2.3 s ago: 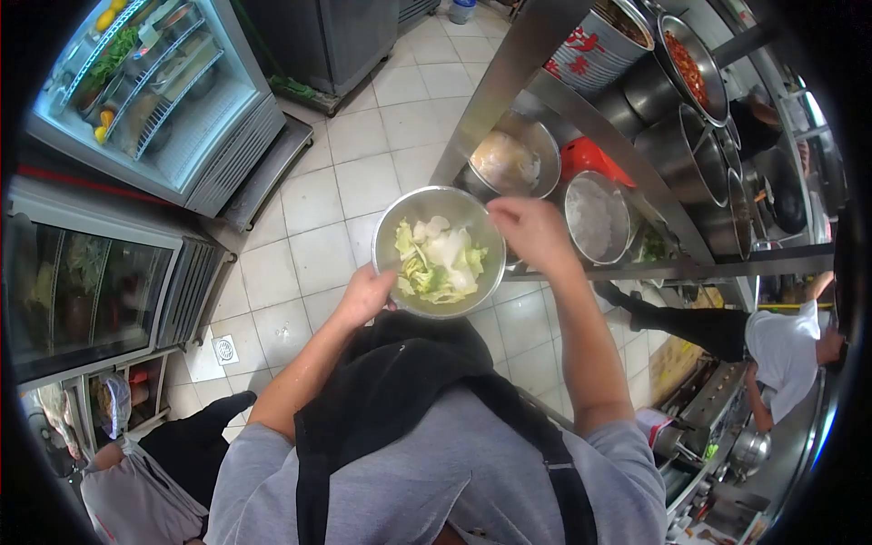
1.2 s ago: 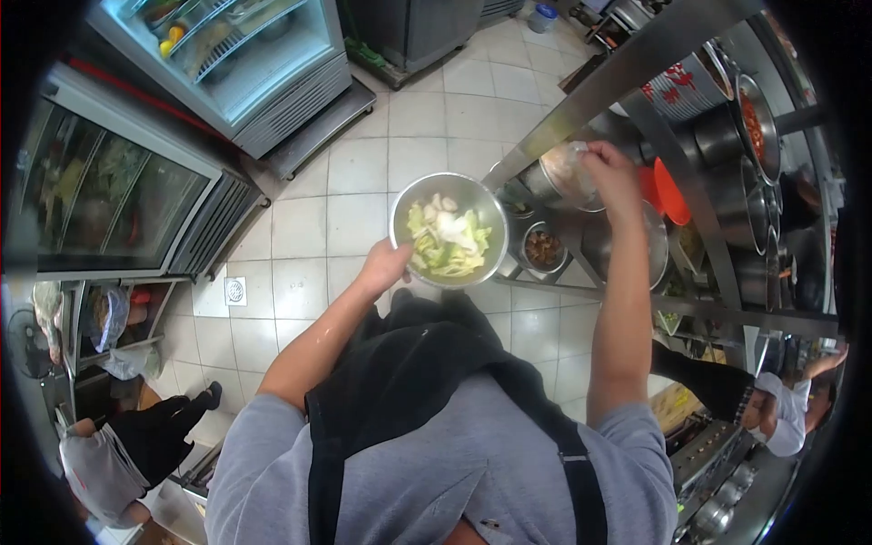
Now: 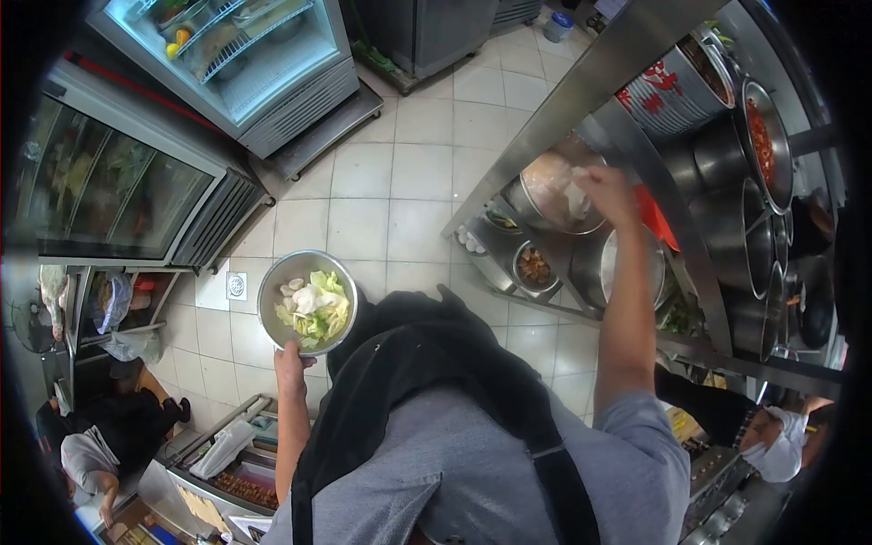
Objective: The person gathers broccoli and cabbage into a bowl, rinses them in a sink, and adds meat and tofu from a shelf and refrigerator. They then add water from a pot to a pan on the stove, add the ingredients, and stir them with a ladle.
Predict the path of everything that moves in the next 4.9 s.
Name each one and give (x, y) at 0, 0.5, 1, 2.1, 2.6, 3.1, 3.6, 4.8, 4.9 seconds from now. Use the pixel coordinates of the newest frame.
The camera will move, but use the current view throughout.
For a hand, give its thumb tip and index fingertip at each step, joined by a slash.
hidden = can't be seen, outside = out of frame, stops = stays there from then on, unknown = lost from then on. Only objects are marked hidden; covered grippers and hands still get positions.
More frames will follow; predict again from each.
steel mixing bowl of vegetables: (308, 302) (314, 284) (362, 265) (282, 273) (301, 264) (287, 270) (287, 279) (285, 266) (285, 268)
handful of pale white food slices: (576, 195) (585, 182) (462, 234) (285, 268) (307, 258) (289, 265) (289, 274) (282, 266) (284, 268)
small pale food scrap: hidden hidden hidden hidden hidden hidden hidden (537, 240) (558, 219)
left hand: (295, 339)/(302, 336) (300, 318)/(309, 319) (333, 292)/(342, 292) (260, 304)/(269, 304) (281, 291)/(288, 289) (288, 293)/(290, 291) (287, 298)/(289, 295) (281, 290)/(286, 296) (282, 292)/(289, 297)
right hand: (577, 177)/(581, 178) (593, 161)/(596, 164) (465, 221)/(463, 224) (489, 348)/(493, 351) (417, 271)/(421, 272) (414, 278)/(417, 279) (410, 284)/(411, 287) (549, 225)/(553, 223) (571, 204)/(573, 199)

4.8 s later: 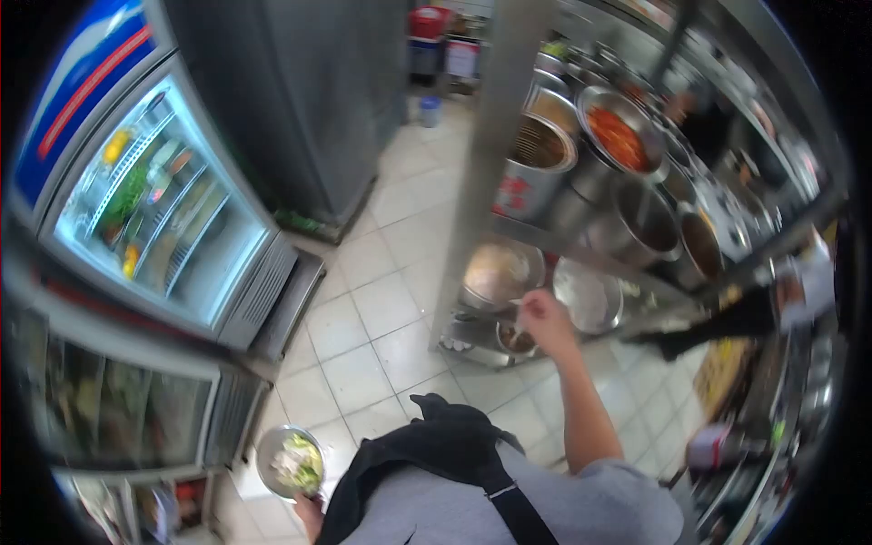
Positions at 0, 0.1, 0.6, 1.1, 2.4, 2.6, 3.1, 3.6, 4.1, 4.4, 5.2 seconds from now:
steel mixing bowl of vegetables: (290, 462) (291, 465) (293, 452) (260, 399) (266, 464) (246, 462) (228, 509) (253, 544) (213, 541) (194, 540) outside
handful of pale white food slices: (287, 463) (290, 465) (292, 451) (261, 395) (268, 465) (245, 461) (225, 507) (250, 542) (210, 539) (190, 537) outside
small pale food scrap: (519, 327) (528, 293) hidden hidden hidden hidden hidden hidden hidden hidden hidden
left hand: (298, 486)/(306, 489) (300, 489)/(309, 490) (300, 474)/(310, 475) (261, 423)/(270, 426) (278, 487)/(286, 486) (258, 485)/(268, 482) (243, 527)/(250, 520) outside outside outside outside
right hand: (522, 306)/(525, 301) (531, 271)/(530, 264) (529, 220)/(534, 205) (511, 191)/(514, 193) (549, 411)/(549, 414) (526, 390)/(527, 395) (302, 329)/(302, 330) (248, 383)/(249, 380) (182, 379)/(185, 376) (152, 391)/(154, 386) (102, 511)/(102, 508)

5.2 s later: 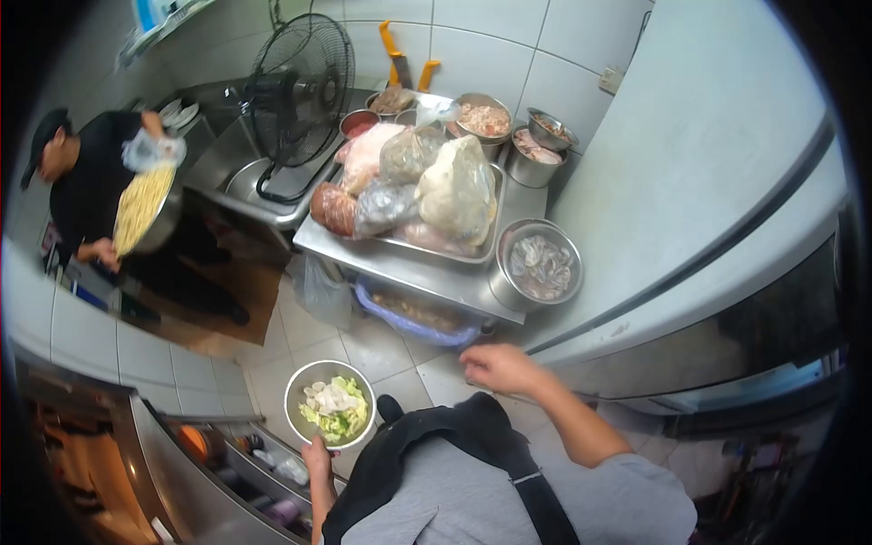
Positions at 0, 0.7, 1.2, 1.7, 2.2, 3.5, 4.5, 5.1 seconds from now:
steel mixing bowl of vegetables: (330, 405) (309, 359) (308, 338) (312, 342) (310, 345) (313, 332) (308, 359) (308, 364)
handful of pale white food slices: (331, 398) (311, 353) (308, 333) (313, 337) (310, 342) (313, 326) (308, 355) (307, 361)
steel bowl of raw sliced meat: (481, 117) (477, 119) (477, 96) (484, 91) (495, 109) (421, 133) stops
left hand: (316, 432)/(324, 430) (308, 385)/(312, 384) (307, 361)/(314, 364) (309, 367)/(315, 369) (308, 371)/(312, 377) (306, 354)/(313, 357) (311, 381)/(319, 381) (310, 385)/(318, 385)
right hand: (472, 366)/(468, 353) (503, 126)/(505, 134) (501, 90)/(508, 96) (501, 96)/(496, 106) (522, 105)/(521, 113) (455, 126)/(454, 132) (481, 111)/(484, 106) (474, 107)/(476, 103)

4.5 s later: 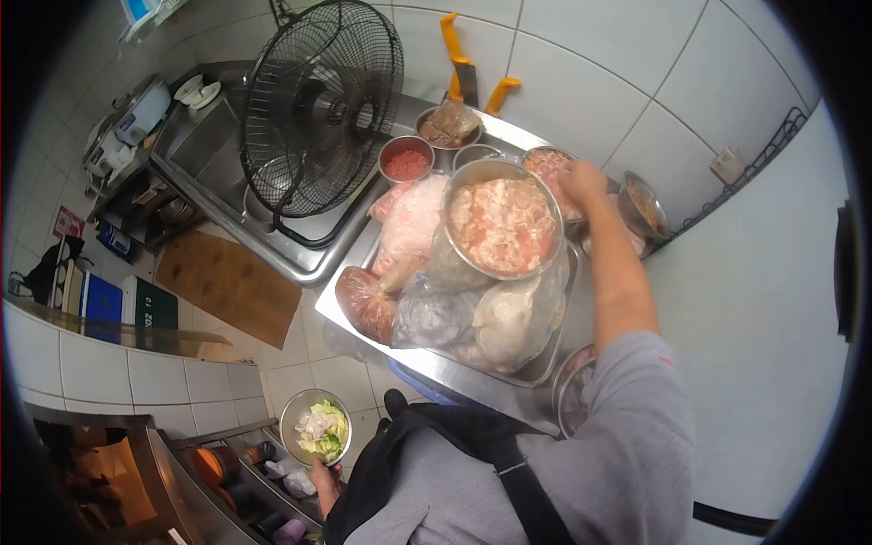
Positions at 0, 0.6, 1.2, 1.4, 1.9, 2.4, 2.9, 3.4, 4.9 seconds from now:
steel mixing bowl of vegetables: (315, 428) (315, 436) (310, 399) (309, 395) (405, 468) outside outside outside outside
handful of pale white food slices: (315, 424) (314, 432) (311, 396) (314, 395) (410, 468) outside hidden hidden hidden
handful of raw pink meat: hidden (558, 168) (617, 200) (654, 270) outside outside outside outside outside
left hand: (317, 454)/(325, 451) (317, 461)/(325, 458) (299, 423)/(305, 427) (290, 411)/(294, 418) (386, 462)/(384, 458) outside outside (701, 537)/(711, 521) outside
right hand: (564, 173)/(568, 166) (555, 164)/(557, 157) (614, 184)/(612, 189) (649, 280)/(645, 271) outside outside outside outside outside

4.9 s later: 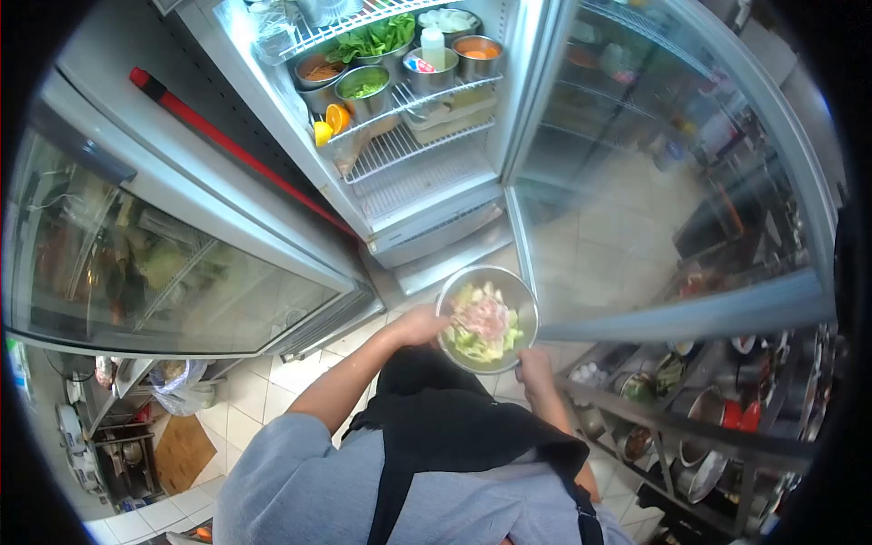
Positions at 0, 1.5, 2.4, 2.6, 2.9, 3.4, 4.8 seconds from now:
steel mixing bowl of vegetables: (486, 319) (389, 215) (396, 223) (398, 222) (407, 212) (415, 198) (404, 202)
handful of raw pink meat: (482, 316) (384, 216) (391, 223) (393, 223) (401, 213) (410, 200) (398, 204)
triangular tofu slice: hidden hidden hidden (456, 107) (457, 118) (443, 137) (417, 219)
left hand: (450, 317)/(448, 314) (363, 235)/(370, 242) (368, 244)/(375, 249) (370, 242)/(376, 246) (376, 232)/(384, 236) (383, 217)/(392, 221) (374, 224)/(382, 226)
right hand: (522, 345)/(518, 351) (484, 124)/(482, 133) (446, 111)/(458, 102) (449, 108)/(461, 101) (458, 109)/(454, 111) (447, 128)/(441, 128) (449, 124)/(447, 110)

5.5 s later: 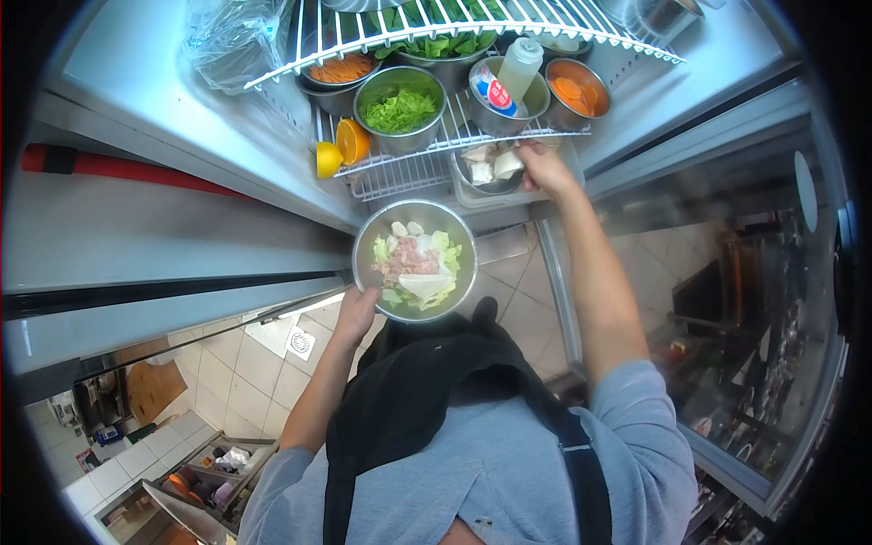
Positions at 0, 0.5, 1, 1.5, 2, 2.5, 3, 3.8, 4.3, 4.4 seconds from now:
steel mixing bowl of vegetables: (414, 260) (428, 261) (423, 266) (480, 307) (532, 494) outside outside outside outside outside
handful of raw pink meat: (410, 259) (421, 258) (418, 268) (478, 305) (536, 491) outside outside outside outside outside
glass refrigerator door: (702, 293) (702, 293) (702, 293) (702, 293) (713, 431) (697, 354) hidden hidden hidden hidden
clear plastic tub: (518, 169) (518, 169) (509, 153) hidden hidden hidden hidden hidden hidden hidden
triangular tofu slice: (425, 286) (433, 286) (428, 294) (470, 329) (519, 492) outside outside outside outside outside
white tofu chunk: (508, 163) (432, 228) (431, 236) (503, 283) (542, 505) outside outside outside outside outside
left hand: (376, 286)/(385, 283) (387, 283)/(394, 281) (381, 287)/(389, 285) (437, 304)/(443, 303) (651, 480)/(662, 477) (599, 424)/(614, 406) (564, 479)/(560, 468) (583, 540)/(582, 533) outside outside
right hand: (515, 150)/(513, 147) (511, 235)/(505, 237) (511, 151)/(499, 150) (521, 327)/(514, 325) (513, 516)/(506, 512) outside outside outside outside outside

